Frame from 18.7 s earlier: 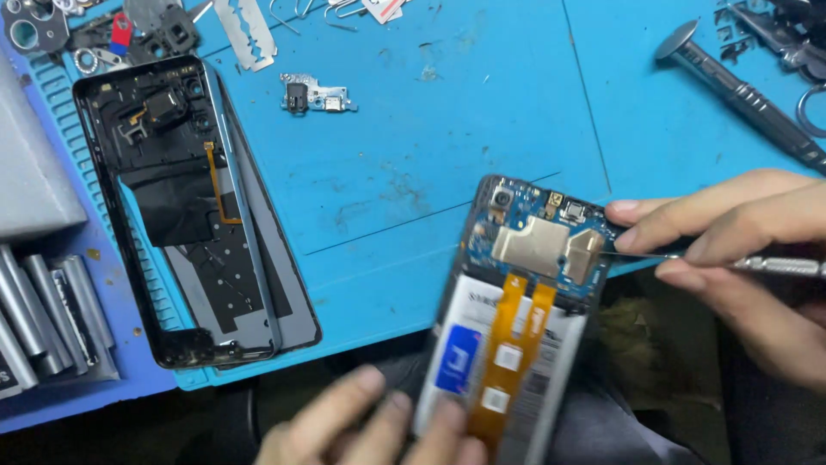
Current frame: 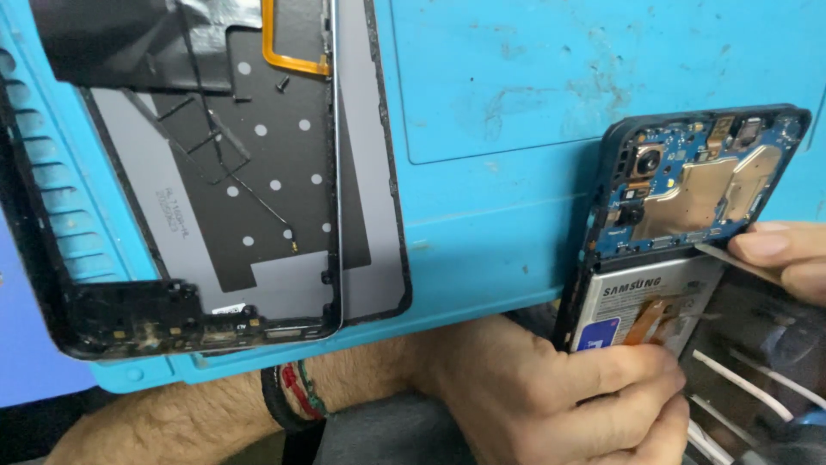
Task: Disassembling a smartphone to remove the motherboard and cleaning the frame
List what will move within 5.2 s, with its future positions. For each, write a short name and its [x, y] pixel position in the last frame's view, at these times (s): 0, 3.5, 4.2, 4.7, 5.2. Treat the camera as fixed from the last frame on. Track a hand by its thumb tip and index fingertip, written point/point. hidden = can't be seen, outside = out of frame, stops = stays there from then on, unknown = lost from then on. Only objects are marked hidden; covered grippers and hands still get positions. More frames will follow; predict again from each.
opened Samsung phone body: [665, 284] [663, 268] [677, 275] [690, 290] [691, 322]
blue phone motherboard: [697, 185] [690, 162] [700, 164] [769, 191] outside
left hand: [635, 431]/[672, 398] [668, 461]/[705, 432] [707, 463]/[714, 427] [708, 452]/[742, 458] outside

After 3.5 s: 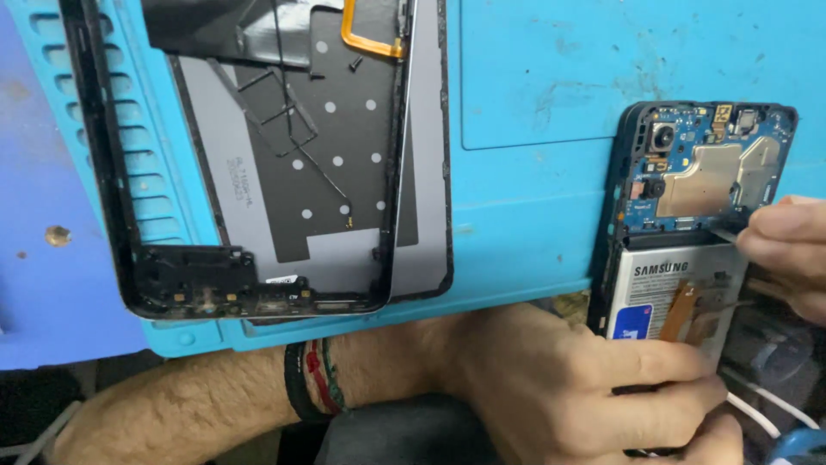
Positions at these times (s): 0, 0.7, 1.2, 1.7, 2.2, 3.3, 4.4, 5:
opened Samsung phone body: [679, 269] [690, 274] [689, 288] [687, 311] outside [780, 134] [767, 153] [767, 153]
blue phone motherboard: [707, 171] [719, 172] [783, 199] outside outside outside outside outside
left hand: [679, 450]/[712, 427] [720, 449]/[724, 420] [718, 443]/[749, 451] outside outside outside outside outside

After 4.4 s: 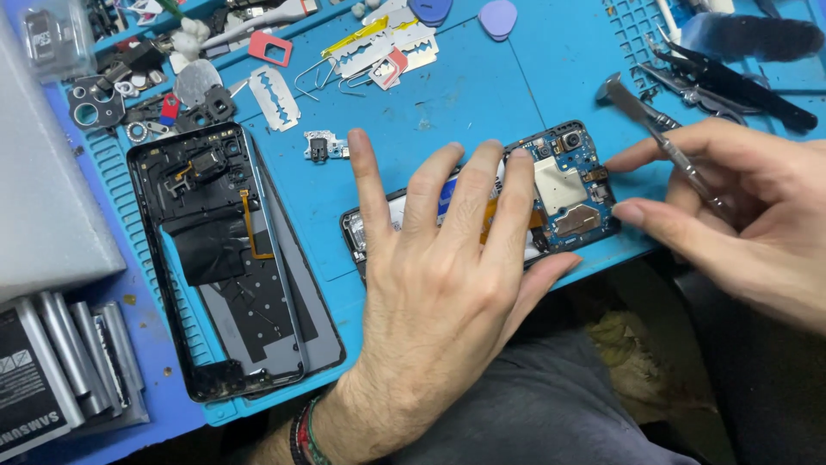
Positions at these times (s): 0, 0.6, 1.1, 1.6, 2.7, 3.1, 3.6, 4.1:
metal pry tool: [684, 165] [624, 139] [646, 137] [708, 121] [663, 8] [627, 23] [633, 19] [677, 120]
blue phone motherboard: [568, 189] [565, 191] [576, 180] [592, 177] [584, 142] [572, 153] [568, 149] [572, 169]
left hand: [579, 256]/[517, 154] [575, 258]/[513, 141] [580, 274]/[511, 109] [610, 249]/[544, 73] [586, 228]/[523, 90] [594, 222]/[520, 95] [576, 222]/[510, 95] [593, 271]/[520, 109]
right hand: [617, 212]/[611, 171] [602, 176]/[608, 160] [619, 172]/[631, 146] [656, 153]/[666, 123] [592, 88]/[592, 49] [579, 108]/[575, 77] [583, 105]/[580, 71] [634, 153]/[632, 125]

